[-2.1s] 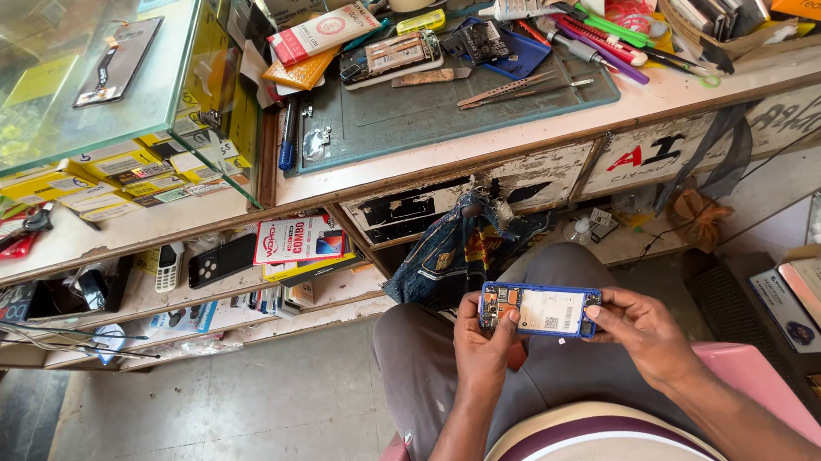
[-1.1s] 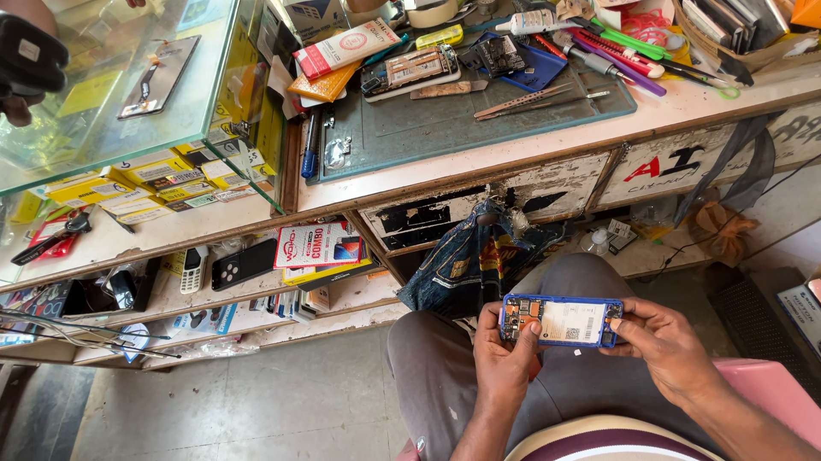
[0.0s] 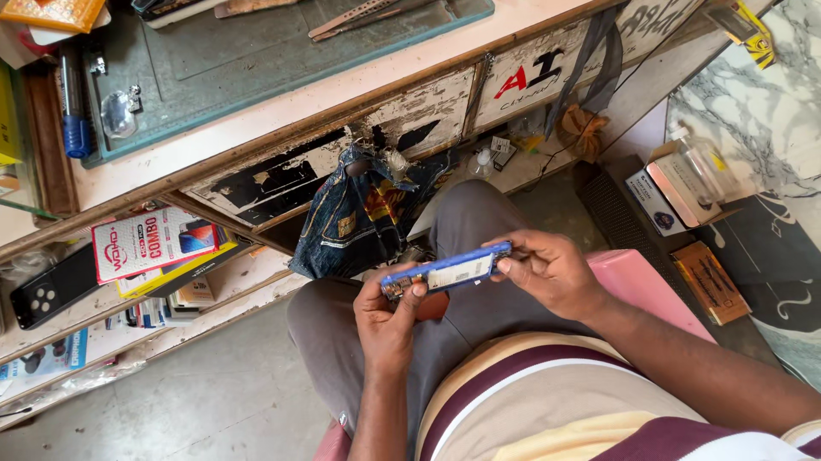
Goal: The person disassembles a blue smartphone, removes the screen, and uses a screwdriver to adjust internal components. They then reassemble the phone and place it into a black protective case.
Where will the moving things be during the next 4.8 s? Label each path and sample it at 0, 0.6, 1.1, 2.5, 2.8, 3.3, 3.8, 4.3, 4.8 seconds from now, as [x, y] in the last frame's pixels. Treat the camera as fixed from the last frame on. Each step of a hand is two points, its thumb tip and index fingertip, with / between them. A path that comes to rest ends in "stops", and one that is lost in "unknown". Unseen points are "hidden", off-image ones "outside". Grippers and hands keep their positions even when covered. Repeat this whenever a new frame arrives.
blue smartphone: [445, 270] [455, 274] [459, 275] [445, 289] [431, 302] [425, 310] [462, 323] stops
left hand: [424, 285]/[416, 268] [425, 294]/[419, 285] [428, 291]/[414, 276] [331, 307]/[375, 235] [320, 306]/[362, 238] [344, 306]/[387, 251] [387, 290]/[443, 268] [402, 282]/[459, 267] [405, 280]/[460, 263]
right hand: [504, 266]/[488, 250] [508, 273]/[501, 260] [516, 282]/[512, 268] [501, 304]/[492, 298] [484, 323]/[471, 325] [487, 355]/[468, 335] [475, 294]/[457, 272] [484, 296]/[476, 281] [486, 298]/[466, 272]

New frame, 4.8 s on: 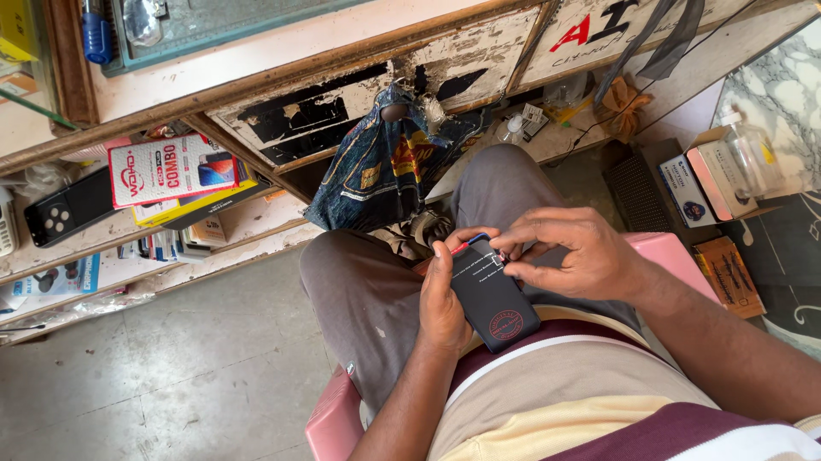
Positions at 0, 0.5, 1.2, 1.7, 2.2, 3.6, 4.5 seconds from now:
blue smartphone: [490, 293] [493, 294] [466, 277] [453, 268] [451, 269] [447, 236] [429, 244]
left hand: [431, 242]/[488, 233] [424, 241]/[485, 234] [439, 236]/[448, 217] [421, 230]/[429, 206] [429, 234]/[429, 204] [378, 227]/[397, 198] [382, 249]/[397, 198]
right hand: [513, 271]/[496, 242] [505, 270]/[503, 256] [512, 264]/[501, 265] [502, 286]/[492, 281] [498, 282]/[488, 274] [498, 261]/[481, 234] [486, 252]/[467, 258]

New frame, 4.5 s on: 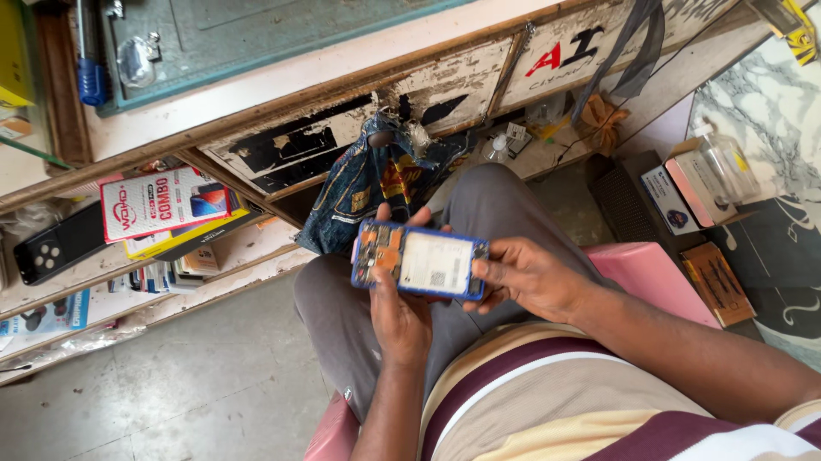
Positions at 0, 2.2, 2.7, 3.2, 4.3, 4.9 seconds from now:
blue smartphone: [419, 261] [405, 278] [415, 282] [421, 277] [431, 282] [435, 283]
left hand: [372, 269]/[385, 217] [356, 257]/[392, 224] [367, 256]/[409, 225] [378, 255]/[421, 228] [384, 261]/[427, 231] [400, 254]/[434, 228]

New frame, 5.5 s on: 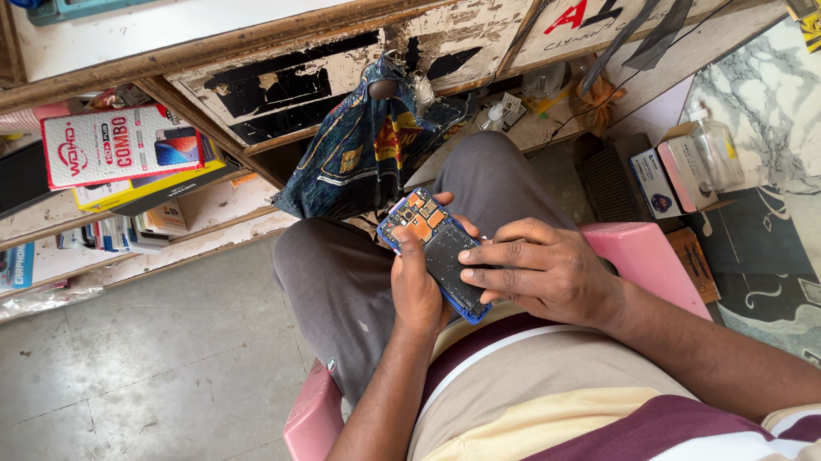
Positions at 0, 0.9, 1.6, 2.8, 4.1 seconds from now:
blue smartphone: [437, 256] [436, 255] [433, 250] [451, 264] [451, 267]
black phone battery: [454, 266] [451, 263] [453, 263] [464, 280] [461, 275]
left hand: [389, 233]/[444, 199] [403, 218]/[440, 199] [409, 219]/[432, 197] [407, 239]/[463, 212] [392, 241]/[455, 222]
right hand: [484, 305]/[467, 278] [485, 290]/[461, 272] [491, 273]/[479, 280] [497, 313]/[478, 282] [493, 316]/[471, 282]

